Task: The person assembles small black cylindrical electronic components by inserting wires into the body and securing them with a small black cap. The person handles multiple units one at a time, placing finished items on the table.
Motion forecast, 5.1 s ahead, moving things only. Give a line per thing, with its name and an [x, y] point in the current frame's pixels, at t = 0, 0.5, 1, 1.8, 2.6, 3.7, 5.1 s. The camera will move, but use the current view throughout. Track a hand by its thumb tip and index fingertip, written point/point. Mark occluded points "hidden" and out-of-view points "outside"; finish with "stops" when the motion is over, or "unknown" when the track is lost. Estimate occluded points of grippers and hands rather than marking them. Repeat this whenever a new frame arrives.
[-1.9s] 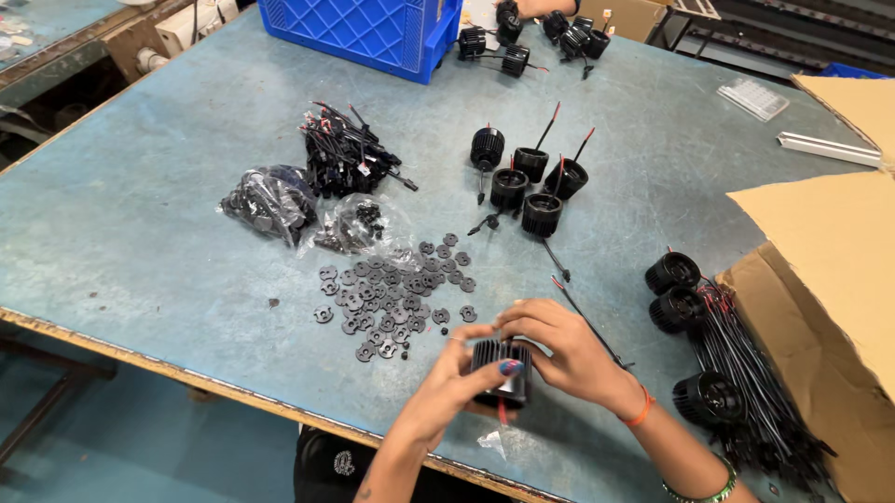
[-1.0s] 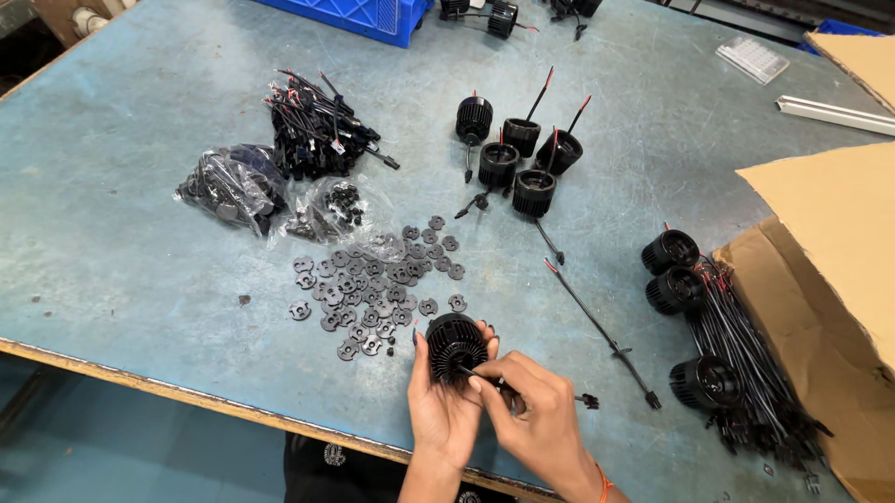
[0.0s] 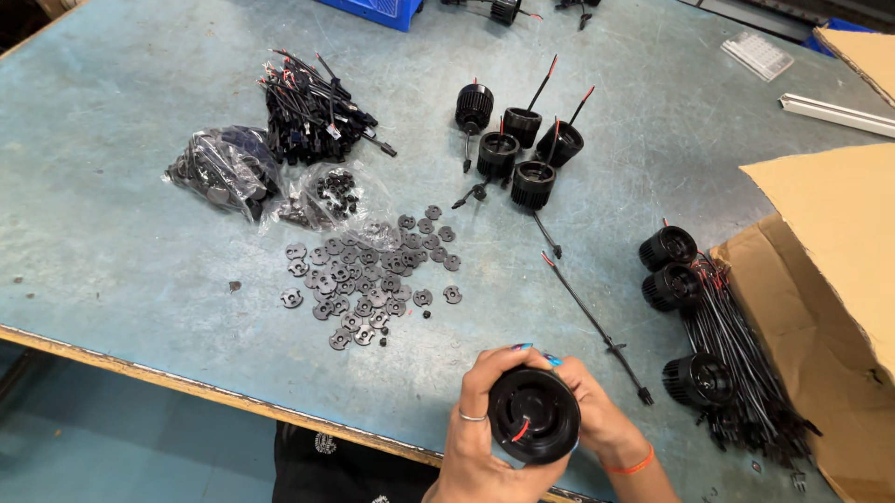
black finned cylindrical housing: [533, 414] [527, 388] [534, 390] [559, 406] [550, 374] [555, 362] [559, 165]
black cable with red tip and connector: [522, 429] [521, 395] [511, 351] [489, 356] [487, 351] [578, 386] [554, 198]
left hand: [573, 432]/[517, 347] [567, 412]/[512, 324] [556, 396]/[517, 348] [567, 410]/[555, 370] [559, 381]/[544, 332] [542, 380]/[554, 320] [503, 330]/[499, 306]
right hand: [535, 403]/[525, 408] [534, 402]/[524, 396] [563, 409]/[580, 386] [546, 454]/[560, 441] [578, 387]/[570, 372] [600, 405]/[611, 394] [553, 177]/[571, 159]

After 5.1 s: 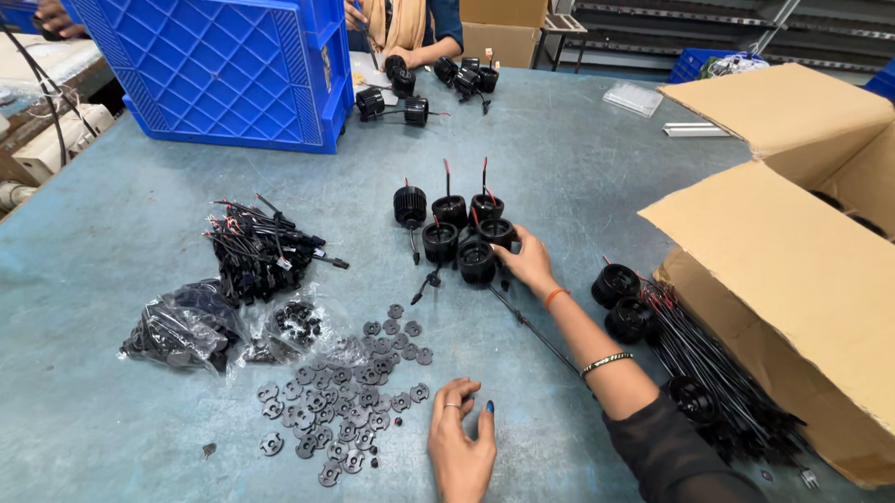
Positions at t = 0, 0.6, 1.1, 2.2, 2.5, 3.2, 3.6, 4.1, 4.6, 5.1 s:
black finned cylindrical housing: [689, 400] [689, 400] [689, 400] [471, 415] [461, 419] stops
black cable with red tip and connector: [531, 328] [538, 321] [572, 355] [568, 396] [542, 410] [536, 420] [533, 416] [517, 422] [518, 427] [525, 428]
left hand: [483, 410]/[474, 387] [500, 409]/[490, 384] [578, 369]/[583, 340] [435, 417]/[461, 383] [435, 418]/[451, 386] [430, 420]/[445, 387] stops
right hand: [495, 247]/[506, 227] [557, 353]/[565, 339] [560, 374]/[559, 349] [551, 407]/[549, 387] [505, 430]/[503, 415] [507, 450]/[488, 434] [501, 446]/[484, 433] [480, 433]/[473, 418] [485, 441]/[471, 424] [488, 445]/[473, 430]

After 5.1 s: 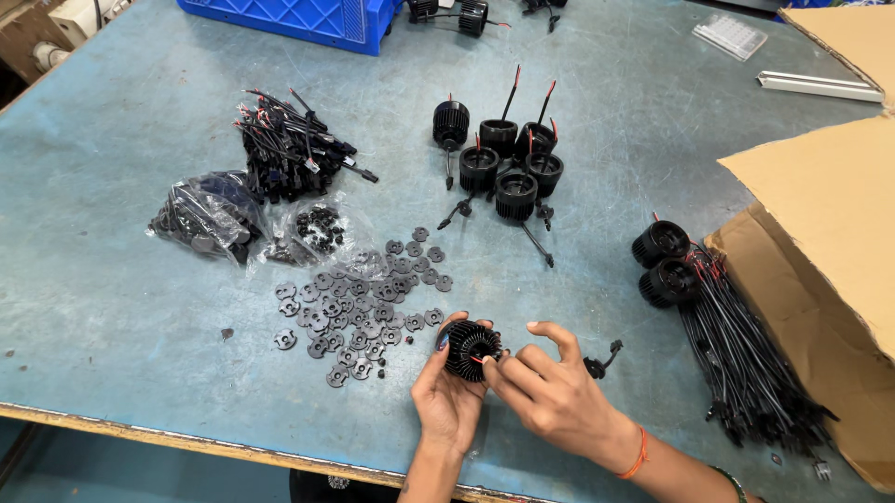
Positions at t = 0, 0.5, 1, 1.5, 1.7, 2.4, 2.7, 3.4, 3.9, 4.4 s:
black cable with red tip and connector: [545, 366] [535, 367] [555, 369] [544, 368] [602, 362] [529, 359] [566, 353] [524, 347] [531, 339] [504, 345]
left hand: [442, 346]/[461, 316] [453, 347]/[458, 316] [491, 368]/[469, 318] [466, 353]/[457, 307] [457, 349]/[462, 308] [453, 353]/[445, 316] [463, 356]/[453, 315] [475, 361]/[443, 312] stops
right hand: [502, 377]/[488, 359] [509, 375]/[484, 348] [525, 368]/[520, 350] [515, 367]/[515, 359] [511, 367]/[514, 353] [509, 361]/[508, 349] [508, 365]/[501, 351] [497, 352]/[492, 343] stops

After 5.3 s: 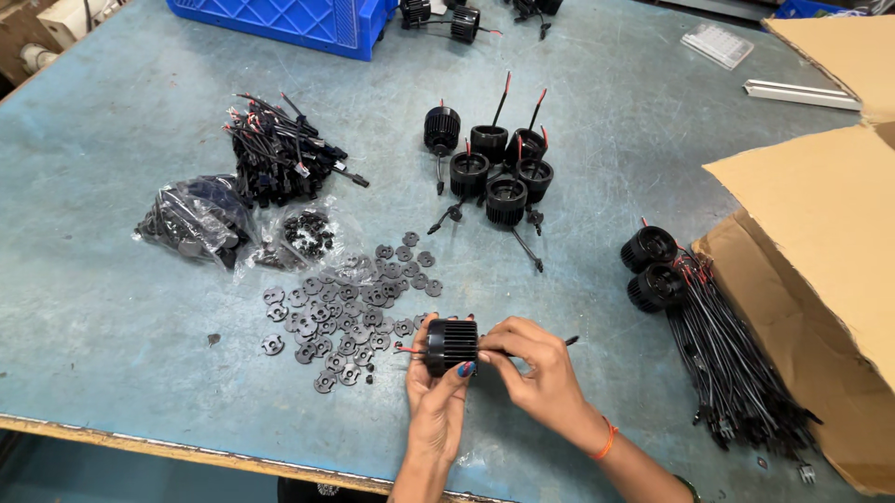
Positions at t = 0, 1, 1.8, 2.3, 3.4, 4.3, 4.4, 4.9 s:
black finned cylindrical housing: [533, 179] [533, 179] [533, 179] [533, 179] [533, 179] [501, 123] [498, 117] [507, 105]
black finned cylindrical housing: [452, 347] [453, 347] [487, 372] [497, 368] [565, 171] [541, 111] [537, 103] [562, 97]
black cable with red tip and connector: [533, 211] [533, 211] [475, 381] hidden [531, 215] hidden hidden hidden
black cable with red tip and connector: [487, 348] [483, 350] [482, 374] [503, 358] [561, 184] [533, 118] [530, 108] [555, 106]
black finned housing with wire: [442, 129] [442, 129] [442, 129] [442, 129] [442, 129] [422, 114] [412, 113] [423, 113]
black finned housing with wire: [488, 142] [488, 142] [488, 142] [488, 142] [488, 142] [465, 110] [462, 102] [469, 89]
black finned housing with wire: [526, 147] [526, 147] [526, 147] [526, 147] [526, 147] [494, 100] [491, 91] [497, 81]
black finned housing with wire: [468, 173] [468, 173] [468, 173] [468, 173] [468, 173] [436, 146] [429, 145] [440, 143]
black finned housing with wire: [506, 201] [506, 201] [506, 201] [506, 201] [506, 201] [481, 139] [476, 131] [485, 117]
left hand: [469, 368]/[435, 318] [468, 366]/[437, 319] [517, 380]/[474, 335] [506, 379]/[483, 330] [502, 369]/[477, 331] [497, 364]/[483, 340] stops
right hand: [485, 356]/[484, 346] [482, 359]/[483, 350] [522, 369]/[511, 353] [507, 370]/[503, 357] [594, 152]/[610, 136] [456, 174]/[520, 107] [455, 165]/[516, 100] [484, 171]/[520, 109]

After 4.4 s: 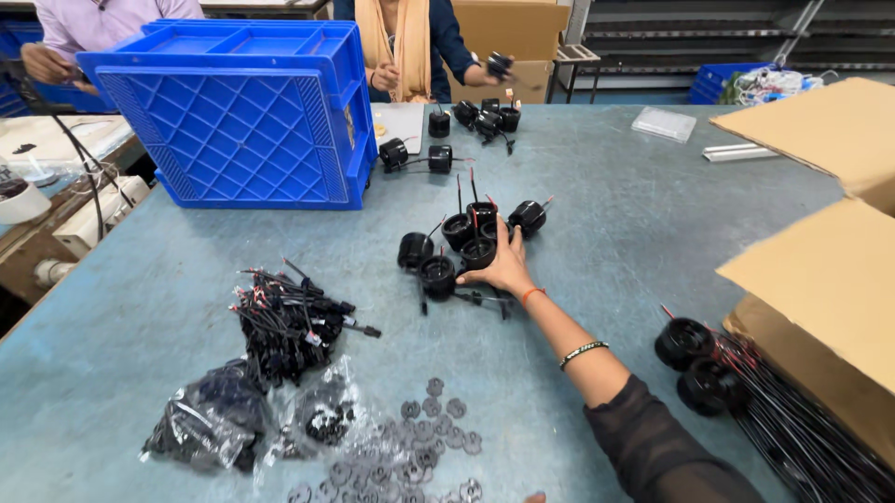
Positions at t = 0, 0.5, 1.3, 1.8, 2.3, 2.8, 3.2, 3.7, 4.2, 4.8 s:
black finned cylindrical housing: [527, 218] [544, 211] stops
small bunch of black cables: hidden hidden hidden hidden hidden hidden [796, 424] [826, 383] [694, 443] [694, 485]
left hand: [551, 495]/[529, 469] [548, 491]/[531, 470] outside/[566, 494] outside/[566, 486] outside/[563, 488] outside/[564, 488] outside/[560, 488] outside/[561, 488] outside/[565, 490] outside/[569, 489]
right hand: [462, 283]/[505, 213] [490, 282]/[510, 219] [759, 426]/[804, 369] [679, 351]/[688, 320] [714, 376]/[748, 326] [755, 416]/[772, 372] [773, 428]/[780, 407] [840, 400]/[838, 379] [719, 461]/[706, 437] [773, 457]/[777, 447]

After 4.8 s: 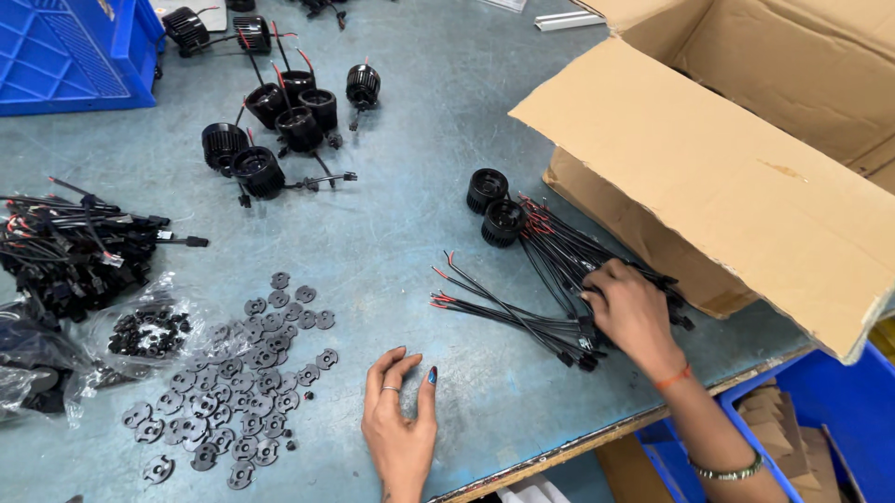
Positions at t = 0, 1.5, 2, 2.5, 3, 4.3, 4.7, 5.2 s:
black cable with red tip and connector: hidden [456, 347] [457, 355] [451, 355] [453, 348] [493, 344] stops
small black notched disc cap: hidden hidden hidden hidden [322, 361] [396, 360] [397, 360] [406, 358]
left hand: [427, 380]/[416, 360] [386, 373]/[391, 362] [331, 395]/[327, 378] [327, 373]/[309, 359] [334, 359]/[322, 352] [395, 367]/[389, 370] [399, 370]/[390, 372] [405, 374]/[403, 366]
right hand: [580, 292]/[583, 283] [417, 362]/[409, 359] [419, 365]/[415, 362] [414, 368]/[409, 369] [415, 361]/[410, 362] [416, 363]/[422, 358] [415, 367]/[422, 361] [414, 358]/[415, 355]

